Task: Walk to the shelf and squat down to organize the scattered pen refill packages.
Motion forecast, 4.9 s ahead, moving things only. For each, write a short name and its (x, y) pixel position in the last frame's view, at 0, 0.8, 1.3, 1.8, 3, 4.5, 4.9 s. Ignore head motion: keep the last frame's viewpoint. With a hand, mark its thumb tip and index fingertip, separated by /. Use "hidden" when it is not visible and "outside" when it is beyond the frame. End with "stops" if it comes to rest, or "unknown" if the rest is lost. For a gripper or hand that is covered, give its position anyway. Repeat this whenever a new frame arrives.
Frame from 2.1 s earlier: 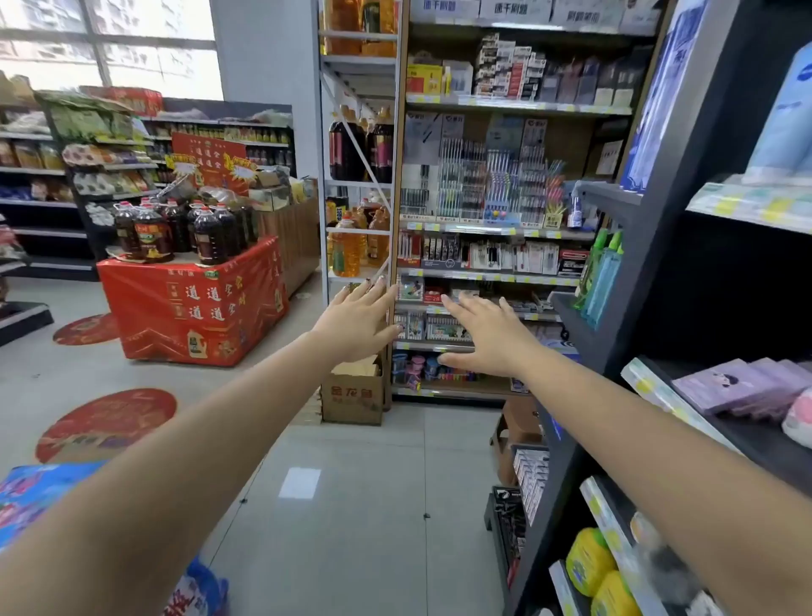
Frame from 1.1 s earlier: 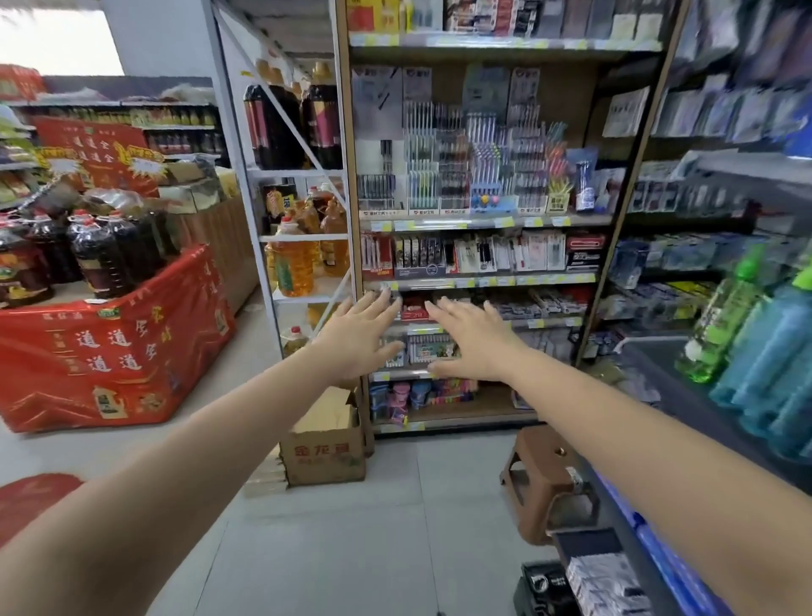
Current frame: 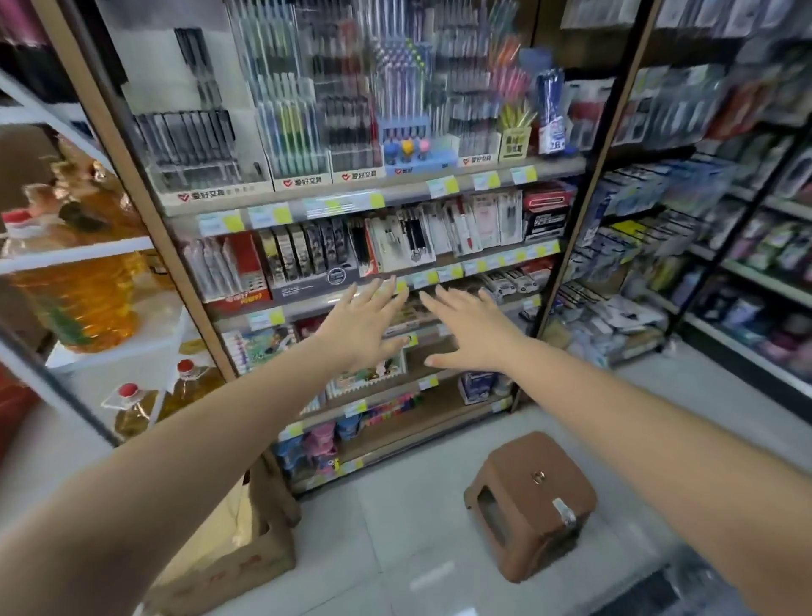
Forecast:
left hand: (410, 331)/(407, 281) (455, 278)/(455, 245) (452, 269)/(456, 238) (455, 267)/(461, 240) (466, 297)/(468, 268) (464, 302)/(455, 280) (468, 307)/(459, 287)
right hand: (422, 355)/(420, 285) (464, 288)/(457, 245) (460, 281)/(457, 242) (462, 280)/(461, 242) (485, 297)/(474, 261) (474, 308)/(466, 281) (486, 298)/(478, 275)

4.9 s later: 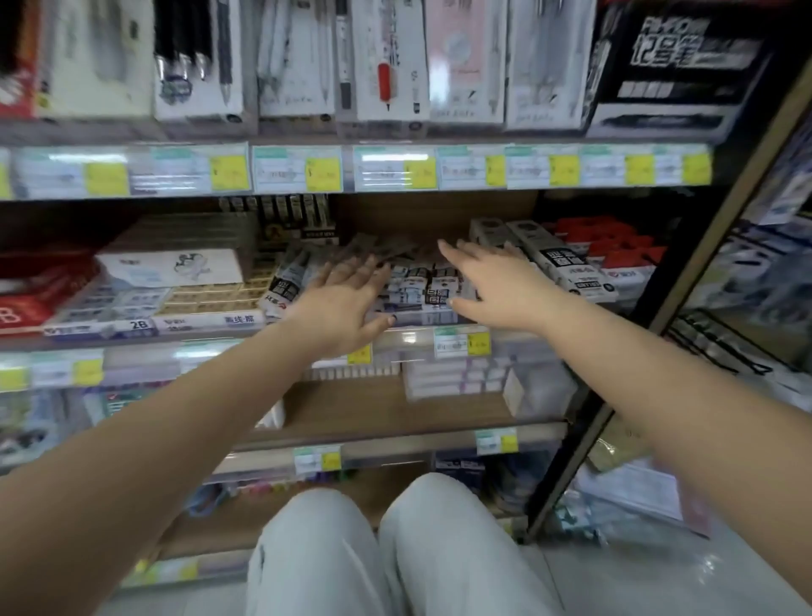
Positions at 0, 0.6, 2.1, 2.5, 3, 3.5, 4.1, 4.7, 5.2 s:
bunch of pen refill packages: (412, 287) (412, 287) (397, 282) (394, 283) (457, 289) (457, 297) (443, 293) stops
left hand: (394, 311)/(388, 257) (451, 286)/(444, 240) (448, 285)/(441, 279) (447, 294)/(442, 293) (447, 307)/(441, 249) (429, 316)/(431, 268) (427, 308)/(430, 267) (421, 312)/(424, 268) (421, 320)/(428, 272)
right hand: (445, 295)/(438, 232) (526, 263)/(502, 215) (441, 259)/(432, 250) (434, 271)/(445, 261) (459, 249)/(454, 235) (437, 281)/(451, 280) (457, 306)/(454, 280) (456, 310)/(453, 277) (452, 304)/(453, 264)

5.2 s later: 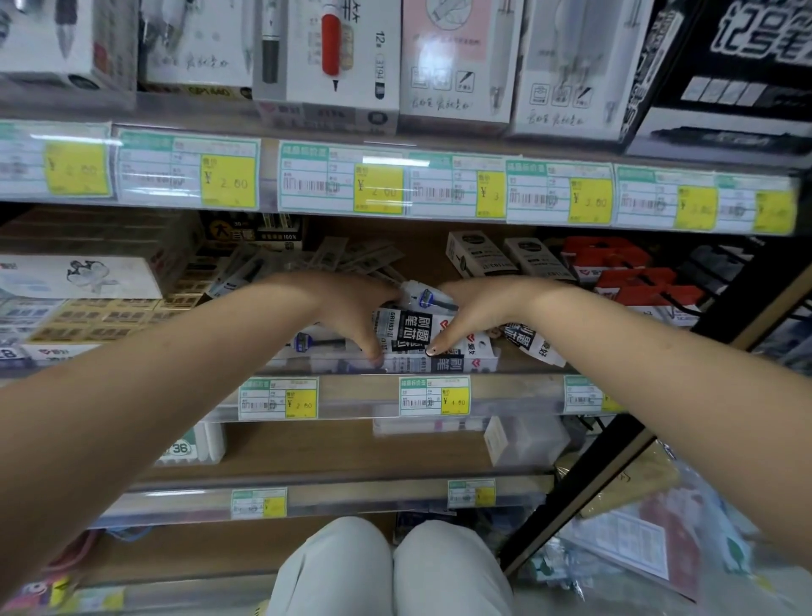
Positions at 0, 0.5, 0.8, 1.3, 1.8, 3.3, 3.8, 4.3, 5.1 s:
bunch of pen refill packages: (416, 330) (411, 328) (413, 329) (425, 327) (439, 335) (423, 327) (424, 332) (429, 331) (478, 307)
left hand: (387, 363)/(405, 297) (383, 356)/(400, 311) (391, 355)/(404, 308) (404, 332)/(398, 323) (410, 349)/(403, 355) (369, 345)/(386, 291) (377, 340)/(389, 268) (392, 332)/(406, 254) (407, 299)/(378, 224)
right hand: (428, 345)/(437, 288) (425, 352)/(430, 287) (429, 348)/(432, 291) (429, 344)/(430, 300) (429, 345)/(442, 310) (402, 330)/(425, 299) (392, 346)/(413, 315) (405, 333)/(428, 314) (448, 302)/(477, 290)

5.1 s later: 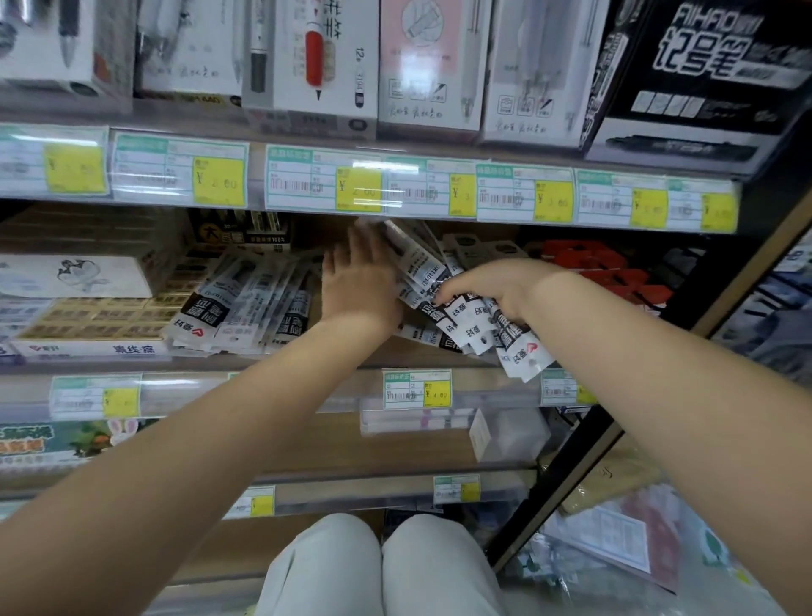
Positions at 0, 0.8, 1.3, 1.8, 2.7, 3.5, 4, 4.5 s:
bunch of pen refill packages: (459, 305) (369, 320) (369, 319) (374, 320) (387, 326) (392, 324) (390, 320) (378, 329)
left hand: (392, 298)/(364, 226) (349, 253)/(337, 258) (370, 274)/(350, 275) (383, 296)/(359, 263) (395, 301)/(378, 263) (397, 305)/(380, 263) (396, 306)/(379, 266) (360, 267)/(351, 277)
right hand: (431, 300)/(459, 289) (343, 289)/(355, 291) (397, 296)/(386, 315) (393, 293)/(386, 293) (401, 256)/(391, 237) (409, 252)/(409, 255) (414, 193)/(410, 191) (361, 195)/(354, 195)

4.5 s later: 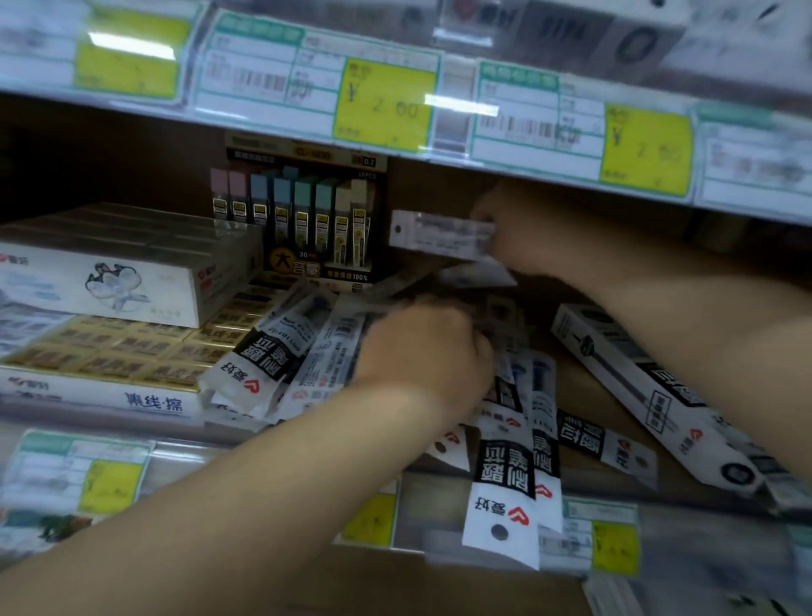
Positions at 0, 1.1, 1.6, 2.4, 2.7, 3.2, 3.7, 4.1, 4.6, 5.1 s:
bunch of pen refill packages: (501, 413) (453, 405) (441, 392) (421, 381) (434, 392) (462, 409) (468, 409) (488, 419) (461, 417) (446, 421)
pile of pen refill packages: (298, 356) (334, 383) (330, 333) (306, 386) (320, 365) (290, 341) (319, 363) stops
left hand: (485, 319)/(462, 332) (375, 313)/(355, 289) (376, 337)/(320, 310) (363, 300)/(349, 284) (401, 317)/(381, 318) (452, 331)/(405, 311) (457, 356)/(440, 317) (520, 401)/(457, 332) (435, 407)/(428, 401) (403, 370)/(420, 361)
right hand: (485, 227)/(470, 229) (403, 327)/(400, 329) (460, 370)/(483, 339) (499, 326)/(496, 310) (465, 342)/(466, 341) (500, 349)/(496, 321) (465, 380)/(449, 339) (524, 380)/(508, 337) (489, 413)/(463, 375) (488, 422)/(441, 351)

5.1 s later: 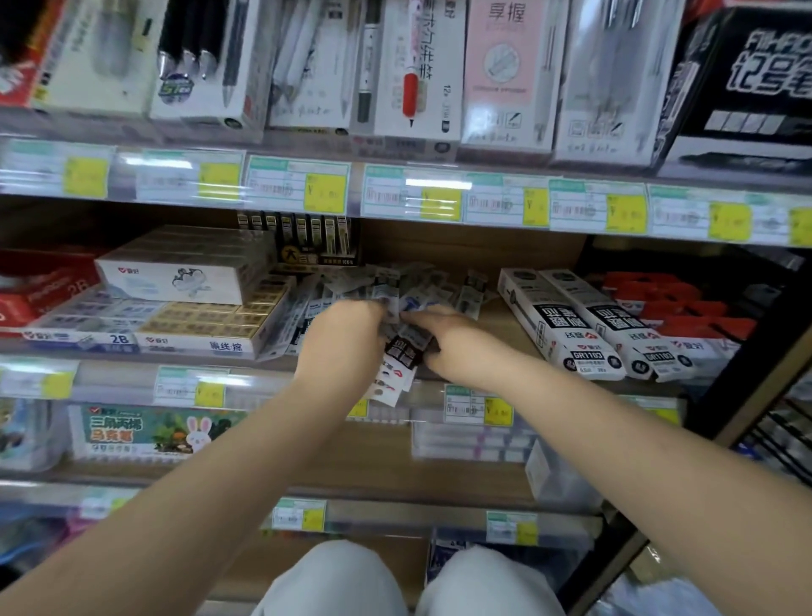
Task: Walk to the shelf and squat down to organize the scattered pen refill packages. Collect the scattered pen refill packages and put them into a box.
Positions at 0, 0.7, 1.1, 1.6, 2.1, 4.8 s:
bunch of pen refill packages: (401, 349) (407, 339) (406, 326) (412, 324) (411, 318) (462, 331)
left hand: (369, 318)/(382, 313) (383, 330)/(399, 328) (401, 314)/(401, 298) (402, 354)/(395, 332) (367, 321)/(397, 296) (453, 334)/(463, 332)
right hand: (428, 348)/(399, 307) (440, 335)/(396, 301) (446, 317)/(421, 298) (455, 323)/(425, 302) (422, 318)/(406, 270) (470, 340)/(458, 323)

